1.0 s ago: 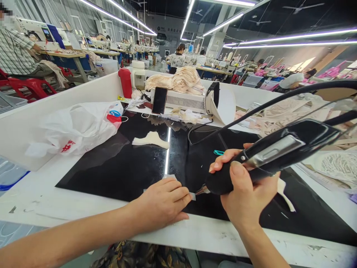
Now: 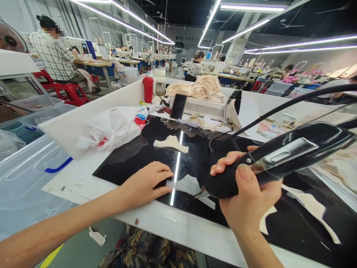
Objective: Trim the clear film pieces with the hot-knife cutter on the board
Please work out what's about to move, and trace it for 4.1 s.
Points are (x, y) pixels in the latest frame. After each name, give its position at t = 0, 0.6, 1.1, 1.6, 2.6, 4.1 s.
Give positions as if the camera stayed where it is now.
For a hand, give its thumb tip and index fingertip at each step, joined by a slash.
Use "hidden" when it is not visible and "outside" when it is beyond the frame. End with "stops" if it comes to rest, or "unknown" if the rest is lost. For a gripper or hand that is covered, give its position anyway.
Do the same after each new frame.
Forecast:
black hot-knife cutter: (279, 156) (226, 140) (222, 143) (220, 142) (237, 149) (247, 148)
clear film piece: (189, 185) (185, 187) (183, 188) (181, 187) (186, 192) (193, 193)
left hand: (171, 189)/(177, 178) (169, 189)/(171, 185) (168, 189)/(172, 183) (164, 192)/(170, 189) (165, 195)/(170, 192) (179, 206)/(195, 183)
right hand: (236, 162)/(252, 151) (195, 144)/(214, 138) (192, 149)/(208, 141) (191, 147)/(207, 140) (204, 150)/(221, 141) (217, 149)/(236, 141)

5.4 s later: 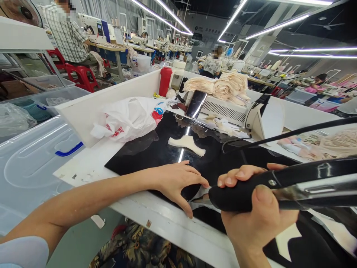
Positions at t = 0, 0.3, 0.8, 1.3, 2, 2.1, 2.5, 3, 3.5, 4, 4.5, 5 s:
black hot-knife cutter: (296, 188) (307, 186) (338, 180) (317, 165) (324, 178) (322, 178) (341, 190) (340, 199) (337, 198) (347, 202) (333, 200) outside
clear film piece: (202, 199) (204, 199) (197, 185) (198, 190) (198, 191) (198, 192) (199, 192) (199, 192) (199, 192) (199, 192) (199, 192) (208, 189)
left hand: (192, 220)/(211, 189) (193, 217)/(208, 193) (185, 164)/(189, 169) (202, 215)/(209, 186) (201, 217)/(209, 185) (200, 217)/(209, 186) (199, 215)/(209, 186) (200, 215)/(209, 186) (201, 215)/(209, 185) (201, 214)/(208, 185) (200, 215)/(209, 185) (198, 189)/(199, 193)
right hand: (250, 180)/(271, 168) (265, 179)/(284, 165) (286, 169)/(311, 164) (263, 160)/(287, 157) (267, 170)/(289, 165) (263, 170)/(286, 165) (276, 181)/(295, 172) (278, 189)/(300, 179) (273, 188)/(296, 179) (285, 190)/(309, 180) (269, 184)/(296, 177) (290, 181)/(325, 180)

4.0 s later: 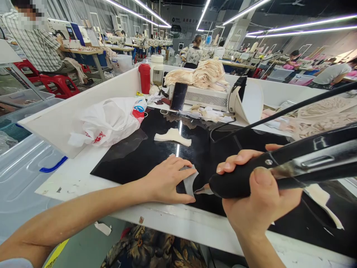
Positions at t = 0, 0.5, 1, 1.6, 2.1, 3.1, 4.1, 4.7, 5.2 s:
black hot-knife cutter: (296, 164) (287, 164) (309, 157) (282, 149) (286, 151) (286, 154) (316, 153) (329, 155) (325, 153)
clear film piece: (190, 182) (190, 182) (197, 177) (197, 180) (198, 181) (197, 179) (199, 183) (200, 183) (195, 185)
left hand: (193, 202)/(198, 173) (193, 203)/(198, 173) (188, 179)/(190, 182) (190, 192)/(195, 189) (190, 190)/(196, 189) (189, 198)/(197, 192) (192, 209)/(202, 198) (191, 207)/(202, 197) (189, 185)/(197, 176)
right hand: (248, 164)/(270, 150) (238, 161)/(261, 151) (258, 155)/(287, 148) (236, 153)/(259, 143) (236, 155)/(262, 146) (235, 156)/(256, 147) (260, 155)/(287, 149) (275, 154)/(306, 152) (271, 154)/(296, 154)

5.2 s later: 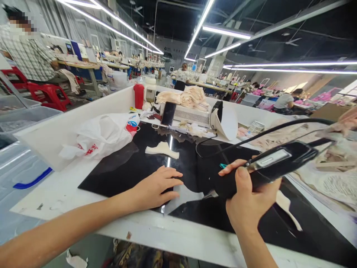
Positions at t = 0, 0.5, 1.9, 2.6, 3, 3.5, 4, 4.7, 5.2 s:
black hot-knife cutter: (269, 164) (276, 157) stops
clear film piece: (183, 196) (180, 195) (164, 150) hidden hidden hidden hidden hidden hidden
left hand: (177, 196)/(185, 188) (176, 191)/(176, 192) (161, 148)/(161, 151) (165, 158)/(165, 161) (188, 194)/(189, 197) (219, 211)/(222, 207) (232, 217)/(229, 206) (236, 219)/(233, 209) (233, 215)/(232, 208)
right hand: (237, 165)/(254, 165) (229, 186)/(226, 175) (169, 149)/(166, 153) (223, 206)/(219, 205) (241, 209)/(234, 210) (244, 206)/(235, 208) (248, 205)/(240, 206) (252, 201)/(245, 203) (299, 181)/(285, 174)

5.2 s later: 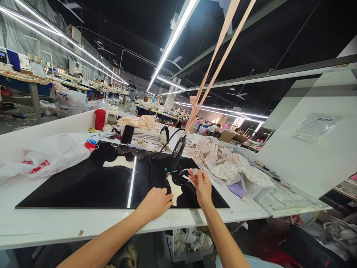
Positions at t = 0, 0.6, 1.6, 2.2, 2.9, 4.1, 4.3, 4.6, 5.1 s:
clear film piece: (185, 173) (169, 193) (134, 185) (129, 182) (134, 183) stops
clear film piece: hidden hidden hidden hidden hidden (204, 182) (209, 181) (180, 178) (138, 194)
left hand: (172, 201)/(172, 198) (165, 190)/(168, 198) (137, 188)/(135, 192) (127, 185)/(125, 187) (134, 180)/(136, 179) (130, 179)/(131, 180) (130, 178)/(131, 179) (133, 178)/(134, 179) (146, 191)/(142, 199)
right hand: (197, 169)/(195, 167) (178, 191)/(171, 198) (149, 195)/(147, 198) (139, 195)/(139, 201) (149, 197)/(147, 198) (208, 173)/(207, 175) (213, 170)/(212, 173) (180, 175)/(180, 178) (141, 189)/(136, 194)

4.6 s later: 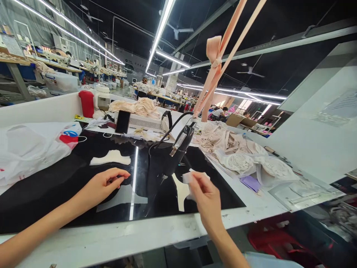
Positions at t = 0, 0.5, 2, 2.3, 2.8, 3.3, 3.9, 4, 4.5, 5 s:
clear film piece: (189, 180) (130, 209) (122, 198) (121, 199) (124, 201) (113, 211) (120, 239) (121, 245) (118, 229) (126, 216)
left hand: (127, 179)/(129, 178) (140, 209)/(137, 213) (115, 188)/(107, 200) (115, 187)/(106, 199) (115, 188)/(104, 203) (115, 188)/(111, 202) (116, 239)/(109, 250) (115, 240)/(108, 252) (118, 216)/(123, 210) (128, 207)/(121, 215)
right hand: (189, 177)/(188, 178) (134, 203)/(129, 208) (142, 201)/(143, 209) (142, 200)/(144, 208) (145, 203)/(153, 216) (118, 254)/(128, 253) (124, 228)/(117, 230) (123, 227)/(124, 230) (123, 218)/(126, 225) (134, 209)/(136, 207)

